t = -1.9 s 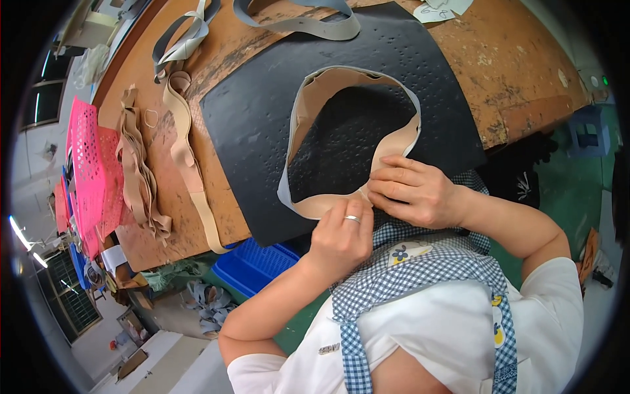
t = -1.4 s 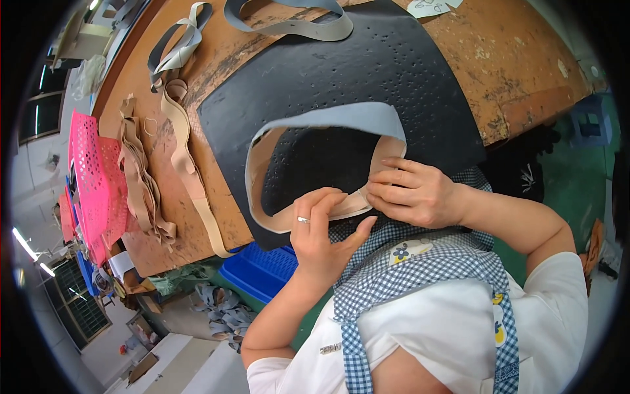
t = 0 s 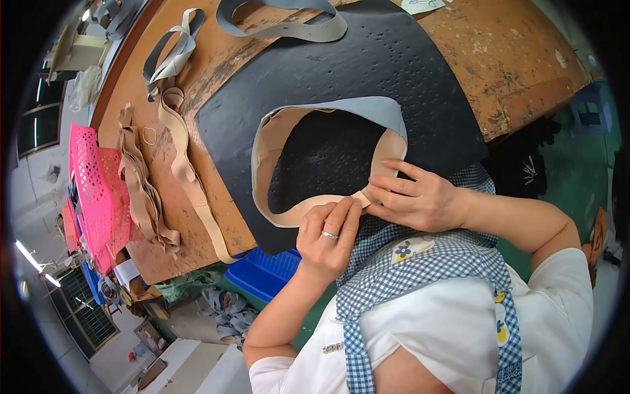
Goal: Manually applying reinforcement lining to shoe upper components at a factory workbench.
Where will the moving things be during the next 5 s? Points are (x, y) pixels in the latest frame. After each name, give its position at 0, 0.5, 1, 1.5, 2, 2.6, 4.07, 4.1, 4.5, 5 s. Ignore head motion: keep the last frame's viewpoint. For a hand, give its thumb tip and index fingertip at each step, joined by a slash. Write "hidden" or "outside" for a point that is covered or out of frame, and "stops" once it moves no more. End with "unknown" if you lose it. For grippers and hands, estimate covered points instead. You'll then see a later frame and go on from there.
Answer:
gray shoe upper loop with beige lining: (330, 161) (331, 159) (329, 161) (339, 165) (331, 156) (299, 141) (310, 149) (310, 150) (316, 181) (322, 199)
left hand: (350, 219)/(354, 202) (349, 221)/(357, 203) (349, 224)/(358, 205) (344, 224)/(351, 213) (345, 218)/(349, 209) (319, 184)/(320, 185) (252, 140)/(247, 132) (252, 138)/(244, 131) (267, 145)/(264, 141) (296, 152)/(286, 148)
right hand: (388, 210)/(371, 204) (389, 207)/(379, 200) (380, 210)/(362, 190) (387, 218)/(374, 202) (383, 208)/(368, 200) (338, 175)/(334, 168) (268, 101)/(267, 95) (268, 100)/(266, 94) (296, 118)/(281, 103) (311, 137)/(309, 130)

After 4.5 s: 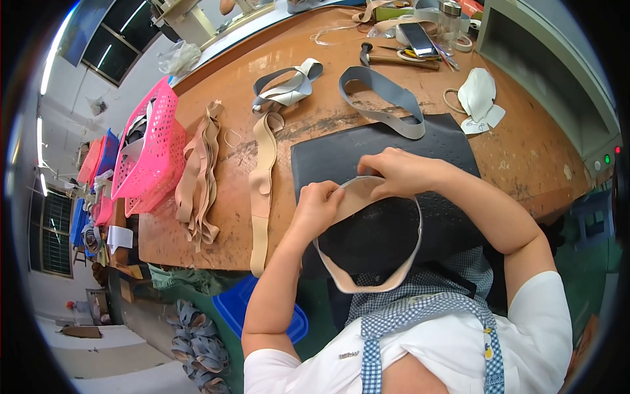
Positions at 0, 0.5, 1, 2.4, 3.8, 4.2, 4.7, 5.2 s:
gray shoe upper loop with beige lining: (369, 232) (369, 247) (370, 239) (403, 224) (402, 229) (396, 230) (362, 71) (350, 15)
left hand: (344, 193)/(340, 190) (362, 206)/(354, 201) (353, 203)/(356, 201) (409, 183)/(409, 174) (403, 184)/(402, 176) (401, 182)/(398, 171) (315, 19)/(325, 14) (452, 111)/(451, 100)
right hand: (374, 182)/(367, 168) (381, 198)/(379, 194) (387, 194)/(386, 189) (415, 177)/(410, 183) (410, 187)/(411, 185) (410, 182)/(413, 187) (469, 156)/(458, 154) (497, 111)/(501, 109)

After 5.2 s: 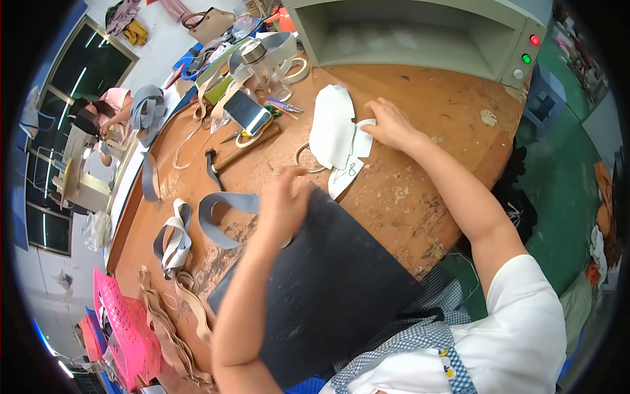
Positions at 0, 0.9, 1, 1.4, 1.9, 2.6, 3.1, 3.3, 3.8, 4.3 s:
stack of white lining pieces: (332, 126) (328, 132) (326, 142) (375, 195) (377, 199) (414, 185) (408, 183) (412, 183) (419, 181) (415, 171)
white lining piece: hidden hidden hidden hidden (526, 163) (453, 40) (458, 40) stops
left hand: (306, 184)/(300, 170) (292, 87)/(300, 94) (303, 91)/(307, 99) (347, 131)/(345, 142) (341, 142)/(343, 152) (393, 168)/(380, 158) (409, 218)/(394, 208) (433, 215)/(421, 211) (441, 205)/(431, 203) (433, 193)/(426, 190)
right hand: (365, 123)/(370, 116) (333, 98)/(336, 96) (336, 108)/(338, 106) (375, 153)/(390, 153) (554, 119)/(553, 116) (461, 47)/(464, 46) (427, 242)/(433, 199) (436, 229)/(438, 196) (459, 193)/(454, 191) (446, 178)/(439, 174)

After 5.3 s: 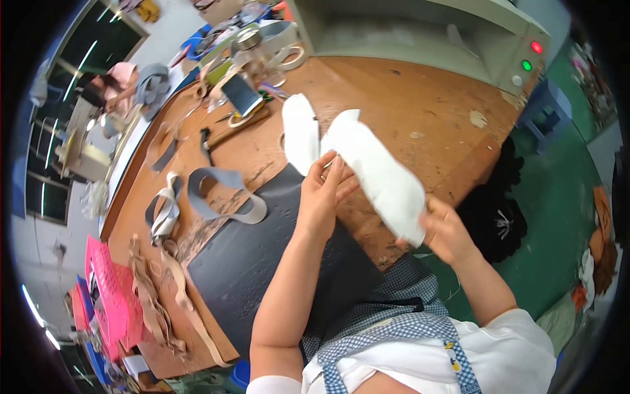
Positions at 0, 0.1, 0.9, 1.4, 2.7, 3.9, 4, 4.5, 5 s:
white lining piece: (382, 182) (366, 211) (380, 216) (373, 203) (318, 175) stops
white lining piece: hidden hidden hidden hidden (361, 212) (420, 182) stops
white lining piece: hidden hidden hidden hidden hidden (425, 244) (399, 252) (389, 152) (377, 147)
white lining piece: hidden hidden hidden (409, 128) (434, 134) (498, 115) (501, 102) (448, 29) (419, 28)
left hand: (337, 161)/(335, 155) (341, 168)/(340, 161) (372, 198)/(378, 198) (354, 147)/(342, 129) (308, 250)/(313, 248) (376, 286)/(360, 294) (378, 278)/(368, 282) (359, 192)/(350, 173) (341, 258)/(342, 252)
right hand: (422, 214)/(406, 201) (394, 254)/(380, 233) (359, 146)/(359, 165) (436, 87)/(428, 97) (467, 103)/(462, 103) (528, 103)/(520, 100) (533, 97)/(524, 92) (454, 29)/(453, 27) (416, 43)/(414, 37)

